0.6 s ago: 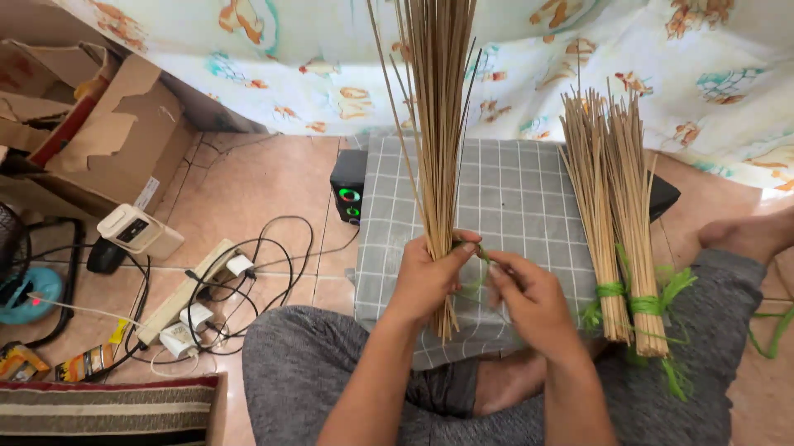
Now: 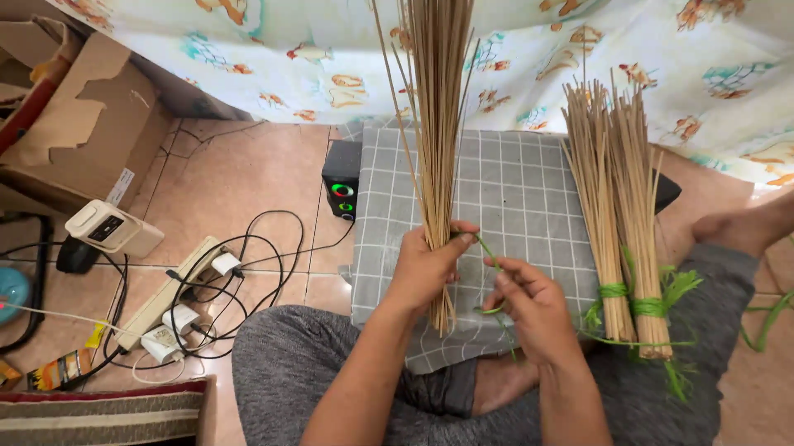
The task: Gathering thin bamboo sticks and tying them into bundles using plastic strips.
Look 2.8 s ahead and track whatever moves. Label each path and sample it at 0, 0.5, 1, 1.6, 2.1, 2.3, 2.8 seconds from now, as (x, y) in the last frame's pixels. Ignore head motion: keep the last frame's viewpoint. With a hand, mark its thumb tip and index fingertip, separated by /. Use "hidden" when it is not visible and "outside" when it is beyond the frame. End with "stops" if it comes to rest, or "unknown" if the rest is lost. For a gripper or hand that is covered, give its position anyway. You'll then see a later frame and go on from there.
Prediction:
loose bundle of thin bamboo sticks: (437, 142) (396, 147) (378, 149) (406, 144) (426, 167) (360, 227) (350, 263)
green plastic strip: (491, 259) (585, 239) (475, 275) (487, 267) (496, 260) (499, 258) (584, 307)
left hand: (465, 241)/(469, 235) (454, 217)/(459, 214) (469, 231)/(479, 222) (480, 241)/(483, 249) (494, 289)/(505, 237) (506, 305)/(501, 282) (471, 297)/(466, 297)
right hand: (502, 277)/(496, 261) (573, 265)/(581, 251) (457, 306)/(465, 268) (460, 316)/(463, 310) (506, 310)/(523, 307) (506, 324)/(513, 317) (639, 285)/(607, 266)

